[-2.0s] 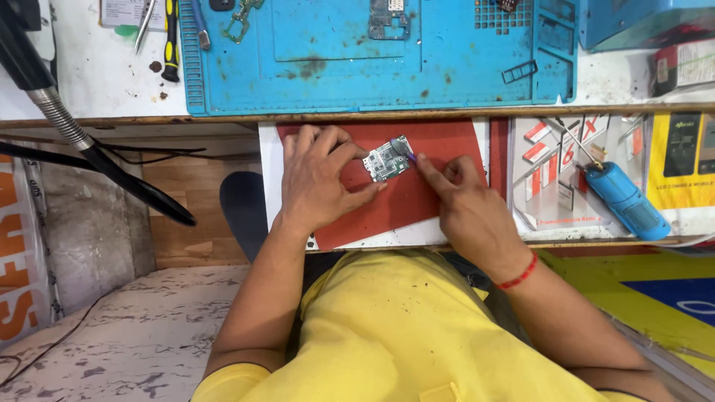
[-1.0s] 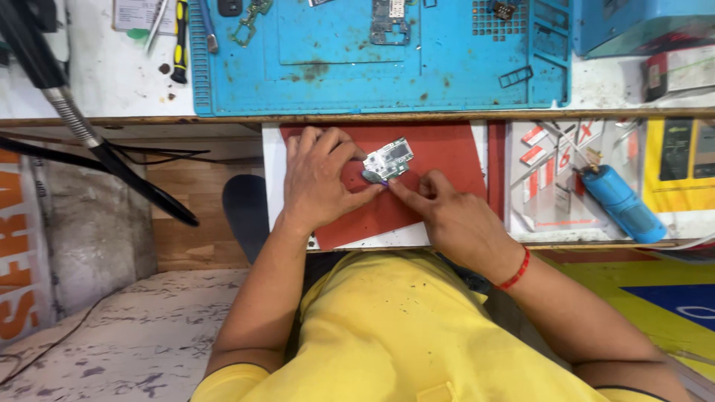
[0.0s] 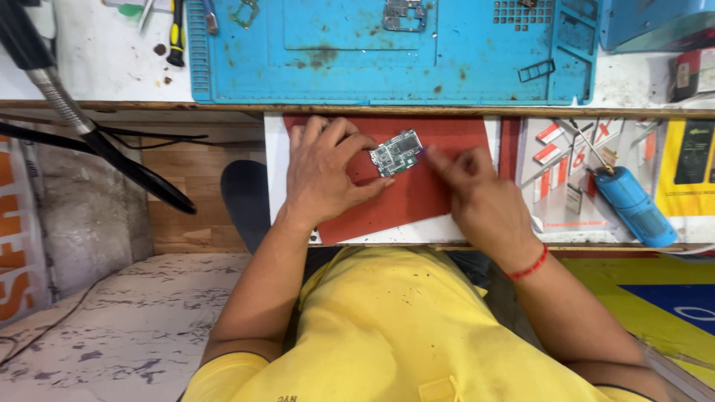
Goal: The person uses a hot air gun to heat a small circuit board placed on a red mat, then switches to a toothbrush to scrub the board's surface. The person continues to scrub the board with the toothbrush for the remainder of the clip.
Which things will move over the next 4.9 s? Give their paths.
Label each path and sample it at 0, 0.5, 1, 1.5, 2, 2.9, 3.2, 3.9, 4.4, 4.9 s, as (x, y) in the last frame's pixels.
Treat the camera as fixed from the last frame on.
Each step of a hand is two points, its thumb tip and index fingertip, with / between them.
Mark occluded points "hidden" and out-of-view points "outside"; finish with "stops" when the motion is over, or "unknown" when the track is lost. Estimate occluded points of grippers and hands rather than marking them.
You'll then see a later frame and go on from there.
purple toothbrush: (423, 150) (421, 146) (422, 145) (418, 146) (417, 143) (407, 164) (416, 151) (404, 164) (393, 171) (398, 179)
right hand: (462, 185)/(431, 151) (457, 184)/(429, 145) (455, 187)/(430, 142) (456, 184)/(428, 146) (454, 181)/(427, 144) (445, 195)/(414, 161) (453, 188)/(425, 151) (445, 195)/(414, 157) (435, 203)/(407, 168) (441, 207)/(409, 173)

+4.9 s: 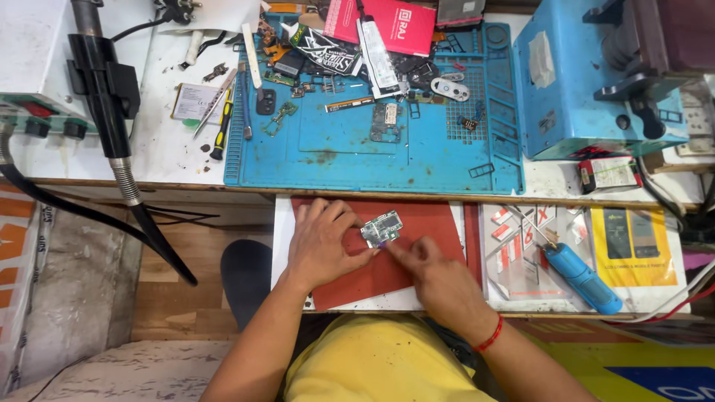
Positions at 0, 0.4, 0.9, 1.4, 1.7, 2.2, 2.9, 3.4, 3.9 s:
purple toothbrush: (383, 245) (384, 235) (376, 243) (383, 245) (407, 246) (382, 245) (379, 241) (404, 225) (407, 226)
right hand: (419, 268)/(392, 239) (423, 257)/(395, 228) (421, 266)/(389, 236) (425, 270)/(395, 236) (436, 275)/(413, 238) (425, 271)/(393, 240) (423, 263)/(391, 233) (431, 261)/(403, 230) (441, 258)/(412, 229)

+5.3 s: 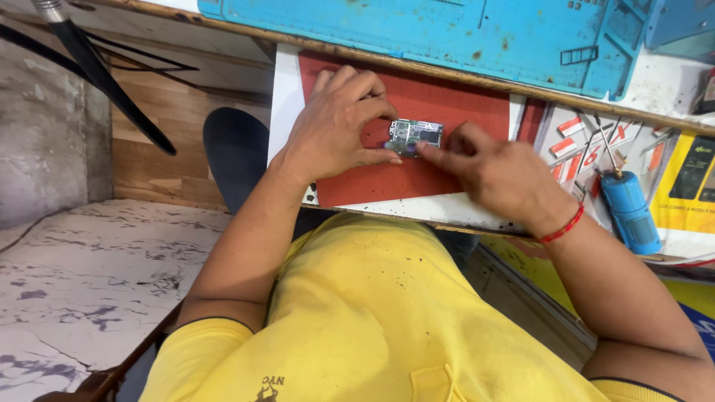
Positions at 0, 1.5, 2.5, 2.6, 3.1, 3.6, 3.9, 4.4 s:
purple toothbrush: (411, 148) (436, 137) (415, 141) (427, 123) (429, 121) (420, 127) (392, 152) (396, 137)
small green and silver circuit board: (414, 137) (417, 128) (414, 126) (407, 132) (408, 135) (395, 137) (390, 138) (385, 138)
left hand: (394, 165)/(387, 120) (403, 155)/(380, 120) (401, 154)/(379, 123) (399, 155)/(373, 123) (399, 160)/(371, 127) (387, 160)/(360, 132) (378, 162)/(354, 132) (377, 162)/(355, 129)
right hand: (464, 164)/(422, 143) (465, 184)/(449, 137) (450, 185)/(427, 132) (452, 184)/(429, 132) (456, 183)/(431, 133) (444, 180)/(424, 131) (433, 193)/(407, 140) (431, 186)/(410, 134)

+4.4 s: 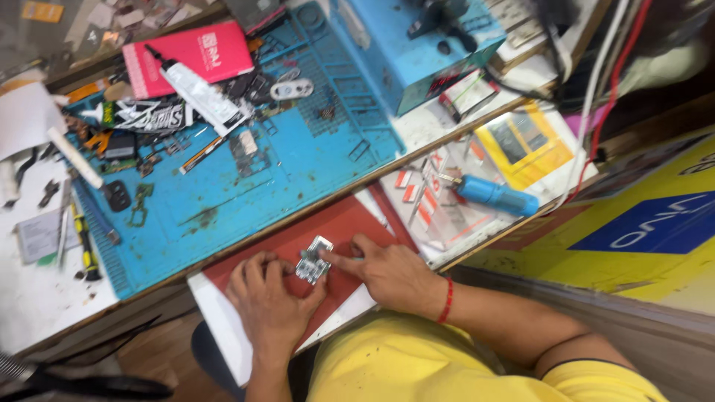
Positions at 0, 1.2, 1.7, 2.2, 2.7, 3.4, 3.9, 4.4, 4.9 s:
purple toothbrush: (318, 256) (321, 262) (323, 261) (331, 256) (330, 257) (327, 261) (326, 258) (324, 270) (391, 223)
left hand: (320, 279)/(289, 272) (318, 276)/(285, 272) (319, 284)/(289, 273) (326, 285)/(291, 269) (327, 284)/(294, 258) (317, 290)/(288, 236) (324, 290)/(295, 247) (315, 290)/(290, 242) (311, 293)/(289, 245)
right hand: (368, 267)/(327, 246) (367, 277)/(323, 258) (368, 275)/(324, 256) (375, 272)/(331, 254) (376, 275)/(332, 256) (370, 283)/(331, 252) (376, 265)/(331, 249) (367, 296)/(329, 261) (415, 244)/(380, 225)

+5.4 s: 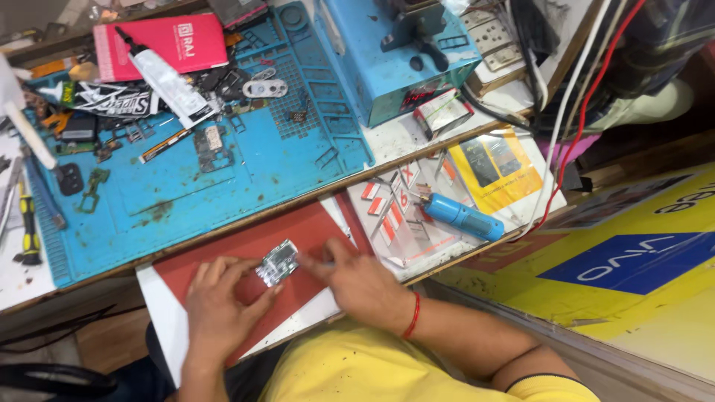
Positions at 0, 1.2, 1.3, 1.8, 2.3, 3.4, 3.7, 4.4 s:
purple toothbrush: (296, 259) (293, 275) (302, 262) (289, 264) (286, 271) (296, 260) (294, 245) (288, 257)
right hand: (336, 280)/(298, 251) (335, 287)/(297, 267) (338, 275)/(305, 257) (335, 282)/(291, 261) (334, 287)/(291, 265) (337, 271)/(299, 253) (337, 269)/(298, 250) (335, 275)/(292, 257)

